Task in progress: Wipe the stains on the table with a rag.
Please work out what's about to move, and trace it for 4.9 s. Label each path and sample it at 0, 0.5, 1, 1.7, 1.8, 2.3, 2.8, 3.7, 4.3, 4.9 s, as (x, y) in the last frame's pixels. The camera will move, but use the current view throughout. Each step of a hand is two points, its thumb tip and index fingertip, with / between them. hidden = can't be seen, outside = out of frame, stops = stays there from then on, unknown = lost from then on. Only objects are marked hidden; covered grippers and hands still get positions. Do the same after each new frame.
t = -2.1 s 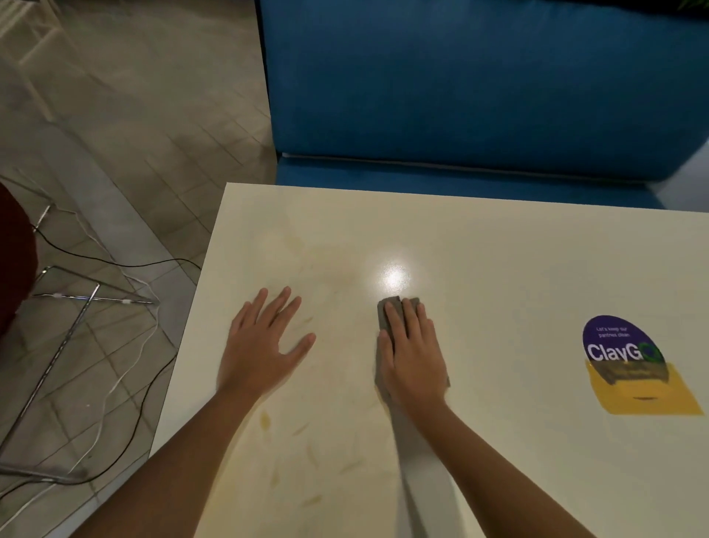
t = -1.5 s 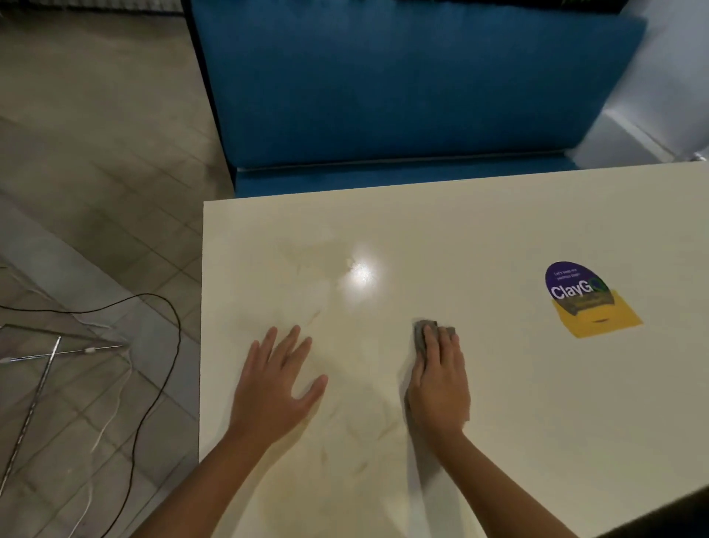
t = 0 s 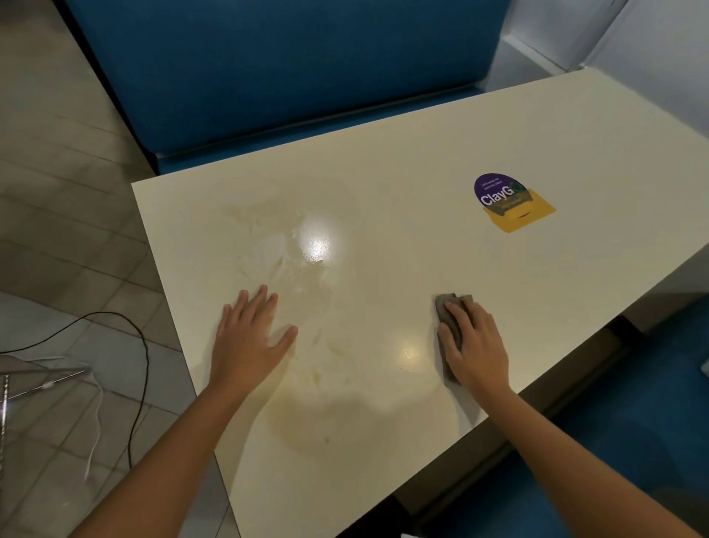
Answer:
grey rag: (453, 327) (377, 370) (407, 379) (377, 364) (347, 373) (373, 328) (349, 300) (296, 304) (311, 262) (324, 218)
left hand: (295, 327)/(273, 292) (280, 357)/(259, 327) (277, 358)/(257, 321) (275, 358)/(257, 322) (276, 358)/(257, 323) (275, 359)/(259, 328) (228, 328)/(203, 306) (233, 329)/(203, 309) (234, 323)/(203, 309) (191, 262)/(172, 274)
right hand: (441, 324)/(448, 306) (367, 380)/(366, 351) (410, 392)/(398, 356) (372, 369)/(371, 338) (341, 378)/(342, 347) (387, 337)/(367, 297) (345, 296)/(344, 274) (292, 302)/(279, 287) (306, 258)/(297, 248) (327, 220)/(314, 203)

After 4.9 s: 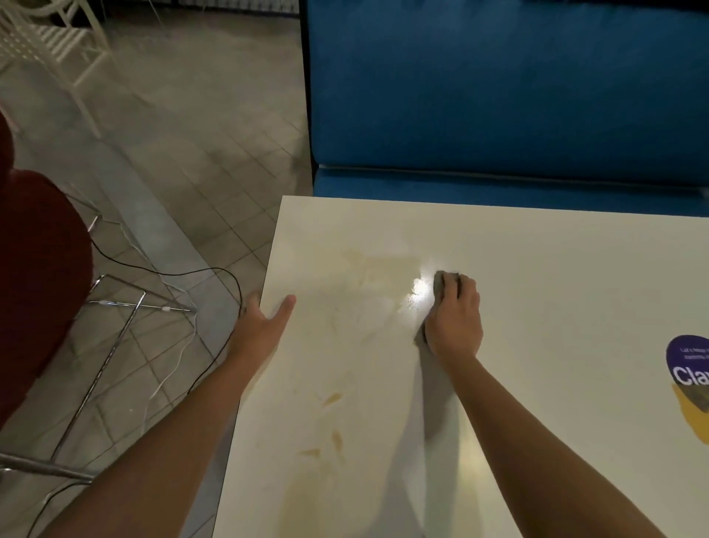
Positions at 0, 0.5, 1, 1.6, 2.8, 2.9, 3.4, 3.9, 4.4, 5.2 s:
grey rag: (443, 302) (432, 307) (382, 301) (408, 263) (438, 254) (452, 250) (371, 231) (435, 221) (345, 233) (340, 244)
left hand: (293, 292)/(274, 292) (289, 279)/(271, 293) (288, 277)/(272, 292) (277, 259)/(268, 277) (278, 251)/(274, 273) (279, 243)/(276, 265) (276, 238)/(276, 256) stops
right hand: (446, 306)/(439, 280) (429, 293)/(422, 272) (389, 298)/(372, 265) (398, 252)/(403, 229) (431, 244)/(427, 231) (448, 240)/(445, 224) (367, 222)/(359, 204) (431, 212)/(432, 194) (335, 229)/(337, 221) (334, 235)/(324, 223)

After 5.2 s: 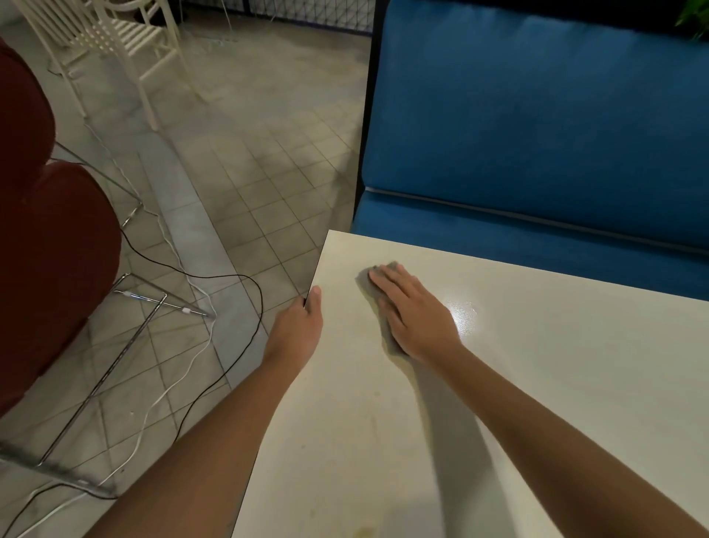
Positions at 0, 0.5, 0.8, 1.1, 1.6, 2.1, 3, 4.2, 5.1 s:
grey rag: (390, 304) (368, 262) (355, 278) (350, 261) (341, 274) (342, 296) (472, 326) (417, 354) (320, 341)
left hand: (313, 284)/(313, 305) (306, 282)/(318, 315) (301, 287)/(312, 302) (294, 302)/(309, 315) (298, 301)/(309, 333) (297, 300)/(313, 337) (288, 344)/(306, 364) (287, 341)/(299, 376) (273, 390)/(288, 389)
right hand: (385, 294)/(372, 272) (361, 250)/(364, 227) (348, 267)/(336, 244) (342, 249)/(338, 227) (335, 263)/(325, 244) (335, 288)/(324, 269) (484, 336)/(469, 283) (411, 350)/(409, 312) (313, 337)/(300, 312)

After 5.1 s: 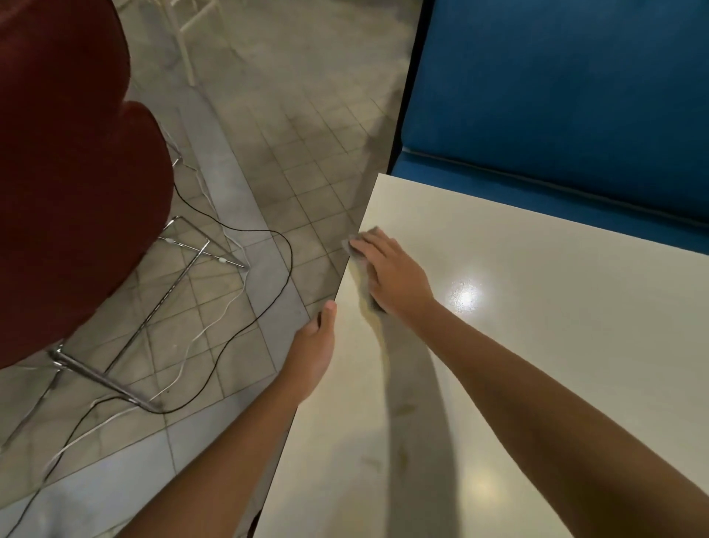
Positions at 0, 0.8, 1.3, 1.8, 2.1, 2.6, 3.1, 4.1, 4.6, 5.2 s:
grey rag: (371, 264) (375, 291) (507, 324) (479, 334) (444, 382) (440, 359) (463, 405) outside outside outside
left hand: (331, 299)/(339, 305) (332, 298)/(329, 307) (326, 330)/(324, 343) (325, 329)/(325, 344) (325, 329)/(327, 360) (323, 329)/(323, 338) (319, 367)/(317, 368) (318, 367)/(314, 367) (317, 370)/(316, 374) (315, 371)/(317, 379)
right hand: (368, 258)/(354, 240) (375, 298)/(361, 282) (518, 333)/(504, 283) (472, 336)/(478, 310) (442, 383)/(426, 348) (440, 369)/(438, 327) (460, 407)/(455, 370) outside/(372, 495) outside outside/(344, 525)

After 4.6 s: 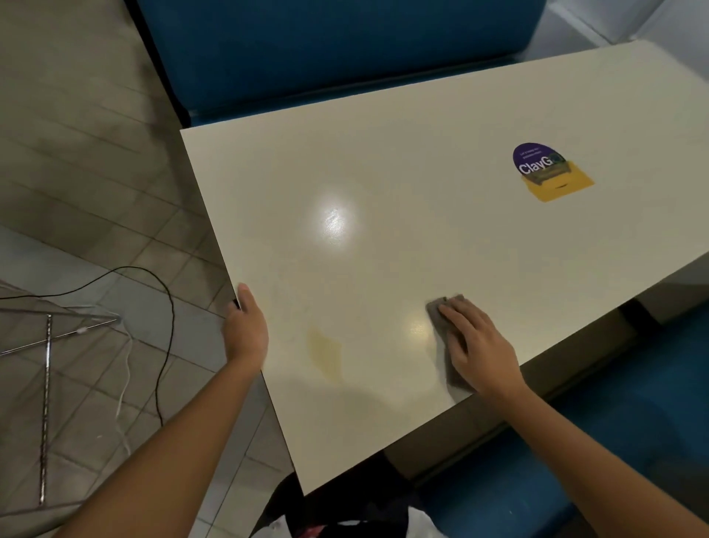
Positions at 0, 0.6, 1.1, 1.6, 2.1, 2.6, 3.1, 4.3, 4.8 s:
grey rag: (451, 331) (342, 377) (370, 364) (351, 303) (323, 309) (299, 240) (276, 258) (279, 310) (318, 211)
left hand: (239, 284)/(243, 298) (238, 286)/(247, 301) (241, 285)/(246, 298) (249, 310)/(260, 314) (246, 310)/(250, 313) (247, 307)/(244, 303) (245, 310)/(244, 301) (224, 315)/(247, 310) (240, 308)/(250, 306)
right hand: (448, 328)/(443, 304) (324, 371)/(321, 350) (362, 352)/(361, 328) (341, 297)/(336, 276) (319, 301)/(296, 281) (283, 237)/(278, 226) (273, 253)/(253, 240) (274, 313)/(245, 306) (312, 200)/(295, 179)

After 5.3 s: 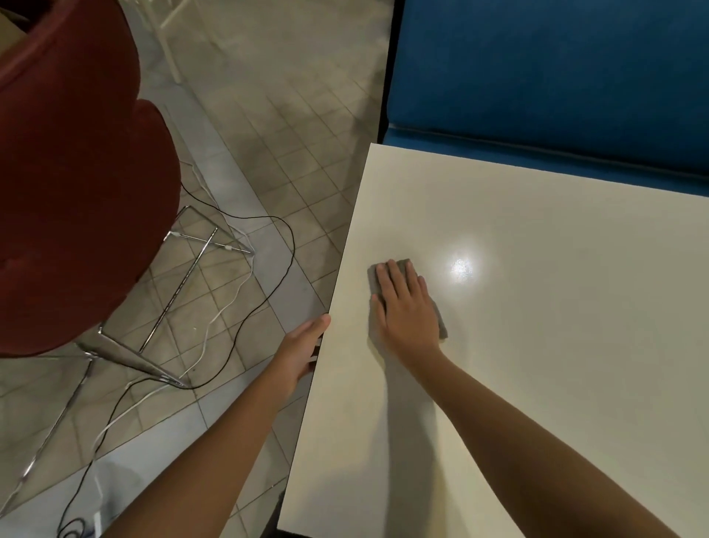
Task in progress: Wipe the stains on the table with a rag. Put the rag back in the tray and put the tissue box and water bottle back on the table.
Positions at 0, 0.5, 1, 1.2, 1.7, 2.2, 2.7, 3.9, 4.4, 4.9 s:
grey rag: (399, 296) (355, 377) (396, 446) (407, 463) (300, 472) (448, 494) (342, 400) (319, 379) (462, 482) outside
left hand: (328, 316)/(336, 320) (322, 330)/(336, 340) (327, 359)/(337, 360) (326, 362)/(336, 364) (326, 362)/(334, 369) (326, 363)/(334, 368) (296, 355)/(314, 359) (291, 324)/(315, 351) (491, 468)/(509, 482) outside
right hand: (378, 293)/(383, 271) (335, 379)/(337, 356) (382, 447)/(386, 400) (401, 458)/(414, 421) (289, 475)/(289, 429) (449, 485)/(457, 443) (322, 392)/(336, 365) (321, 374)/(337, 338) (522, 474)/(540, 442) outside

